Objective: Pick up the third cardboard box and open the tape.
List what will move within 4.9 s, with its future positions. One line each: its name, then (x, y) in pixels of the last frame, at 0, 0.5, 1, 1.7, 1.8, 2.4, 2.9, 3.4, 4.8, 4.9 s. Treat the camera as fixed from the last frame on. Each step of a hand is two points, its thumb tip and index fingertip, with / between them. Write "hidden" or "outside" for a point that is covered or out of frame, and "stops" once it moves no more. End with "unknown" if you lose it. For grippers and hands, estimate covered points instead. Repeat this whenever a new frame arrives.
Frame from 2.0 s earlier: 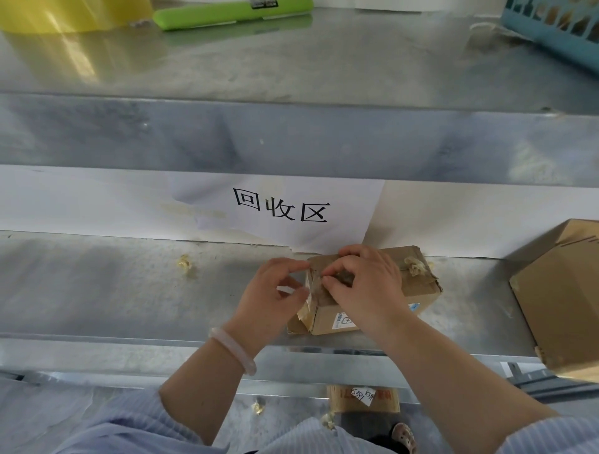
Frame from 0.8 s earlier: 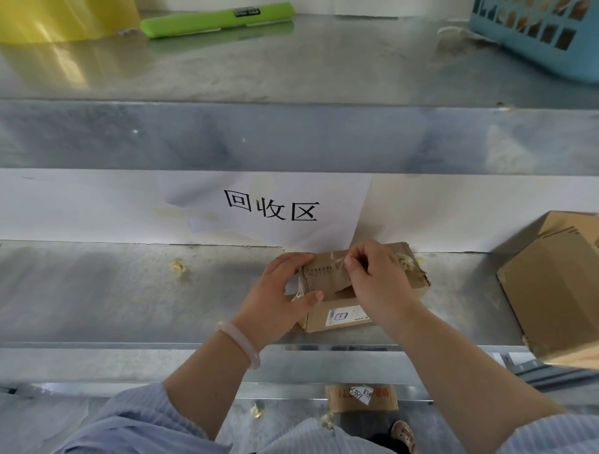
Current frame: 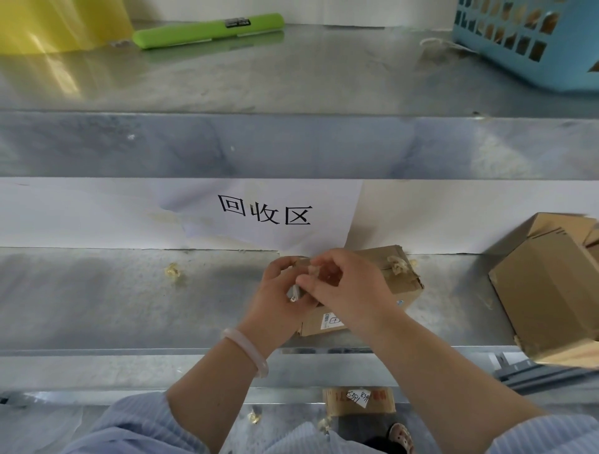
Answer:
crumpled strip of packing tape: (313, 271) (320, 269) (327, 272) (348, 263) (347, 262) (371, 260) (356, 268) (379, 258) (397, 254) (397, 255)
left hand: (321, 296)/(325, 273) (320, 295)/(325, 273) (320, 297)/(326, 271) (319, 293)/(324, 269) (319, 293)/(326, 267) (331, 286)/(332, 262) (335, 286)/(332, 264) (353, 284)/(345, 254) (365, 285)/(356, 254) (366, 284)/(355, 255)
right hand: (301, 274)/(310, 268) (326, 285)/(318, 282) (325, 276)/(332, 273) (351, 266)/(348, 261) (348, 260)/(342, 256) (372, 257)/(381, 259) (361, 260)/(362, 270) (380, 256)/(389, 262) (401, 260)/(405, 259) (399, 259)/(408, 260)

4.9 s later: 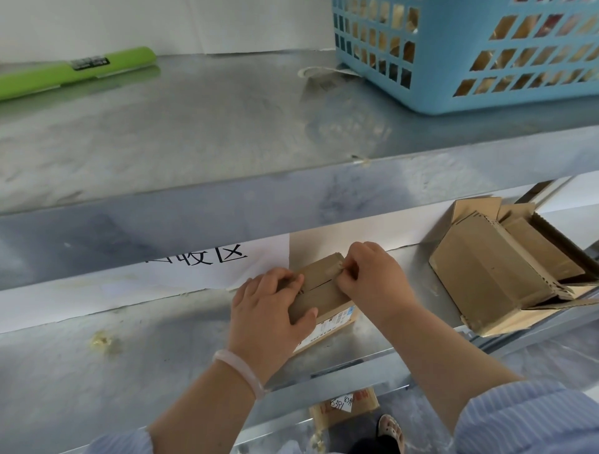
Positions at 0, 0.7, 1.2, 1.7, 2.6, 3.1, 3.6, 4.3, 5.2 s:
small cardboard box with blue-white label: (314, 305) (313, 305) (314, 305) (321, 304) (321, 305) (323, 308) (325, 311) (322, 313) (296, 325)
crumpled strip of packing tape: (342, 269) (342, 271) (342, 273) (360, 265) (360, 268) (359, 272) (362, 278) (383, 286) hidden
left hand: (315, 309)/(301, 278) (314, 309)/(301, 278) (327, 303)/(309, 269) (330, 305)/(311, 270) (330, 306)/(311, 271) (331, 310)/(312, 275) (334, 315)/(315, 281) (334, 311)/(312, 272) (236, 332)/(241, 330)
right hand: (345, 272)/(352, 272) (339, 267)/(339, 276) (335, 275)/(342, 270) (373, 263)/(375, 269) (359, 269)/(363, 268) (366, 271)/(359, 270) (367, 285)/(370, 277) (387, 268)/(389, 258) (345, 298)/(345, 289)

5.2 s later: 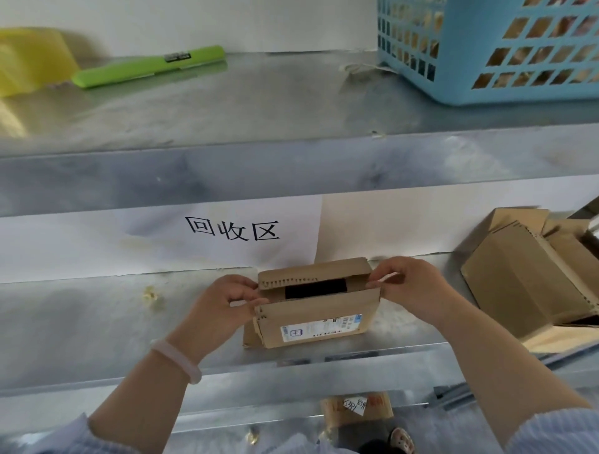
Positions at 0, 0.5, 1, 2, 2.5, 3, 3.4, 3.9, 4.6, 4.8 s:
small cardboard box with blue-white label: (316, 304) (316, 296) (320, 295) (339, 332) (354, 297) (341, 295) (339, 291) (323, 282) (324, 272) (321, 280)
left hand: (262, 302)/(266, 301) (303, 308)/(271, 264) (247, 301)/(262, 273) (301, 339)/(266, 279) (319, 337)/(283, 251) (303, 348)/(290, 266) (305, 338)/(285, 256) (287, 324)/(260, 254) (291, 319)/(254, 243) (290, 320)/(248, 243)
right hand: (365, 288)/(366, 279) (340, 302)/(355, 254) (387, 277)/(379, 261) (377, 342)/(387, 299) (412, 268)/(410, 271) (372, 274)/(401, 262) (380, 262)/(395, 256) (366, 272)/(377, 260) (385, 244)/(387, 245) (396, 242)/(381, 242)

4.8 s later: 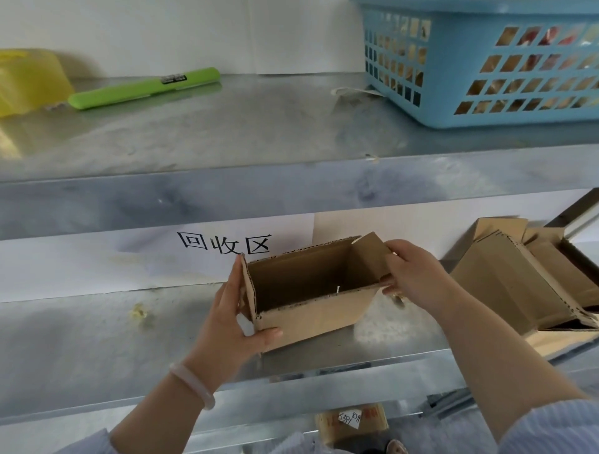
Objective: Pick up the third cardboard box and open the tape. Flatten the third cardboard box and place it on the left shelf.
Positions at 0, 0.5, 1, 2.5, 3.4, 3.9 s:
small cardboard box with blue-white label: (315, 292) (302, 350) (284, 347) (194, 434) outside outside
left hand: (285, 334)/(242, 257) (270, 326)/(219, 281) (252, 347)/(246, 320) outside/(115, 418) outside outside
right hand: (387, 253)/(372, 253) (336, 307)/(357, 287) (312, 340)/(318, 302) (248, 423)/(255, 354) outside outside

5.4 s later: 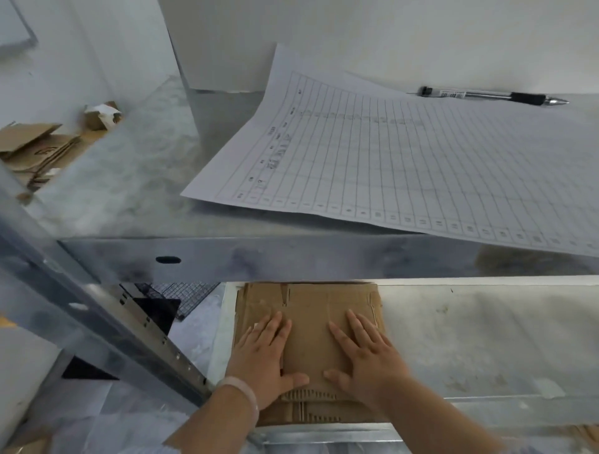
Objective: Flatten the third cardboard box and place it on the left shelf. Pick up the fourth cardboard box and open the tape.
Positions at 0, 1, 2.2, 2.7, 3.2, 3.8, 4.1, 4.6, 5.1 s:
small cardboard box with blue-white label: (309, 344) (325, 355) hidden hidden hidden hidden hidden hidden hidden
left hand: (307, 368)/(289, 313) (430, 373)/(422, 322) outside outside outside outside outside outside outside
right hand: (324, 368)/(331, 316) (477, 393)/(485, 338) outside outside outside outside outside outside outside

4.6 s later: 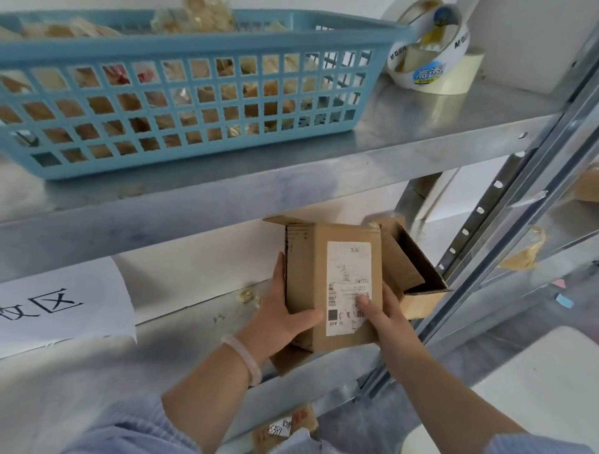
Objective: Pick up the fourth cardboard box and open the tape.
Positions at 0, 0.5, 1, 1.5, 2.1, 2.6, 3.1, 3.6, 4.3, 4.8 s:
cardboard box marked 10 with large white label: (332, 288) (283, 294) (248, 321) (247, 325) (247, 329) (247, 329) (245, 330) (245, 333) stops
left hand: (329, 314)/(293, 250) (199, 290)/(213, 286) (181, 344)/(195, 340) (193, 360)/(192, 363) (169, 348)/(171, 356) (184, 333)/(176, 351) (178, 304)/(192, 310) (193, 307)/(195, 314) (173, 303)/(179, 311) (182, 313)/(176, 315)
right hand: (351, 296)/(365, 278) (310, 328)/(310, 251) (257, 352)/(240, 285) (229, 350)/(221, 305) (233, 357)/(218, 314) (231, 356)/(217, 314) (226, 339)/(218, 306) (227, 347)/(220, 319) (227, 347)/(220, 313) (226, 347)/(217, 313)

